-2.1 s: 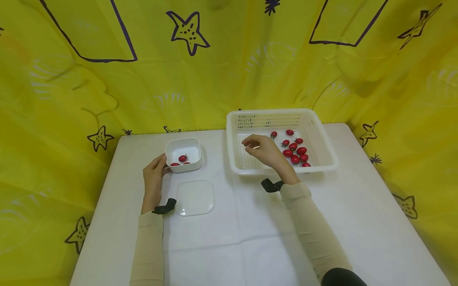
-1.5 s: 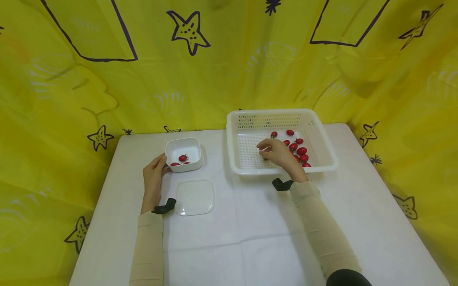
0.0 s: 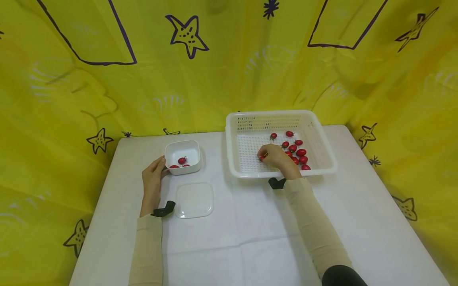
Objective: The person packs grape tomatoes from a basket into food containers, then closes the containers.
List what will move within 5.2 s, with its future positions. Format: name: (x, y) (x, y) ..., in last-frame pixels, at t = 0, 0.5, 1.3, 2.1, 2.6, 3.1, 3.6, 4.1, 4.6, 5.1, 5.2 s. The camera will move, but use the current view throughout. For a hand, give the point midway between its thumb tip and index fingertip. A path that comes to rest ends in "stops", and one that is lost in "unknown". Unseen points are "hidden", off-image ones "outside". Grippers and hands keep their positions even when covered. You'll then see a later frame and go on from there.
red grape tomato: (262, 158) (261, 158) (252, 154) (245, 143) (229, 142) (207, 145) (182, 149) (177, 156) (177, 160) (176, 163) (176, 164)
right hand: (265, 159) (263, 159) (255, 155) (248, 143) (231, 141) (208, 144) (183, 148) (177, 155) (179, 160) stops

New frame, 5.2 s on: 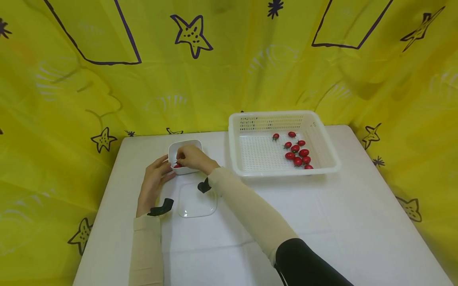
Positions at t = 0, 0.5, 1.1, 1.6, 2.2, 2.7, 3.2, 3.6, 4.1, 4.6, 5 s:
right hand: (181, 161) (184, 162) (185, 158) (194, 144) (229, 128) (263, 128) (288, 138) (295, 144) (297, 150) (297, 151) (293, 146)

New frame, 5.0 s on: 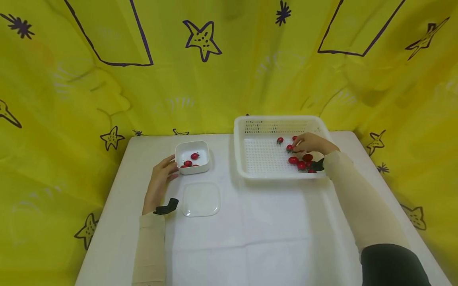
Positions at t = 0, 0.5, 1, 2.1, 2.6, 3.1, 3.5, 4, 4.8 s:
red grape tomato: (295, 148) (285, 143) (275, 141) (239, 140) (220, 141) (207, 145) (191, 146) (188, 152) (185, 157)
right hand: (297, 150) (288, 144) (277, 142) (240, 143) (220, 144) (206, 147) (192, 149) (189, 153) (185, 158)

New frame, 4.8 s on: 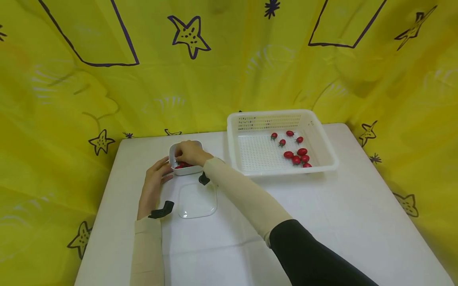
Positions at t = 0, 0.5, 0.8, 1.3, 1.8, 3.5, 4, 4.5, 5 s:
right hand: (178, 159) (175, 154) (173, 149) (184, 139) (228, 119) unknown

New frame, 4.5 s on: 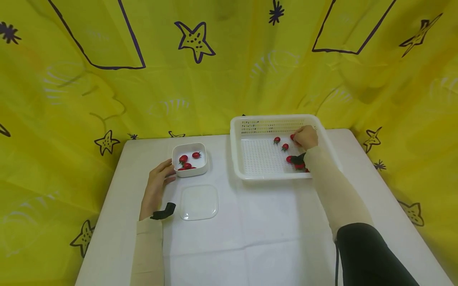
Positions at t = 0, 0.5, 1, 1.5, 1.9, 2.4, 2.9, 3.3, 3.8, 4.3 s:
red grape tomato: (293, 137) (292, 137) (291, 139) (286, 135) (277, 132) (262, 130) (247, 127) (238, 132) (226, 130) (212, 133)
right hand: (299, 138) (297, 141) (298, 140) (294, 136) (284, 132) (270, 128) (256, 126) (246, 131) (232, 127) (216, 131)

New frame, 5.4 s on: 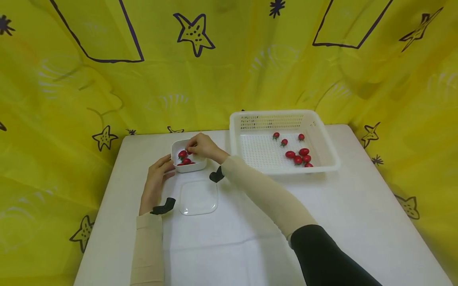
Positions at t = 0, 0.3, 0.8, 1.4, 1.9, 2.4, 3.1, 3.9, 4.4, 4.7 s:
right hand: (190, 150) (189, 152) (190, 153) (192, 149) (201, 142) (225, 132) (272, 121) (304, 141) (304, 149) (305, 151)

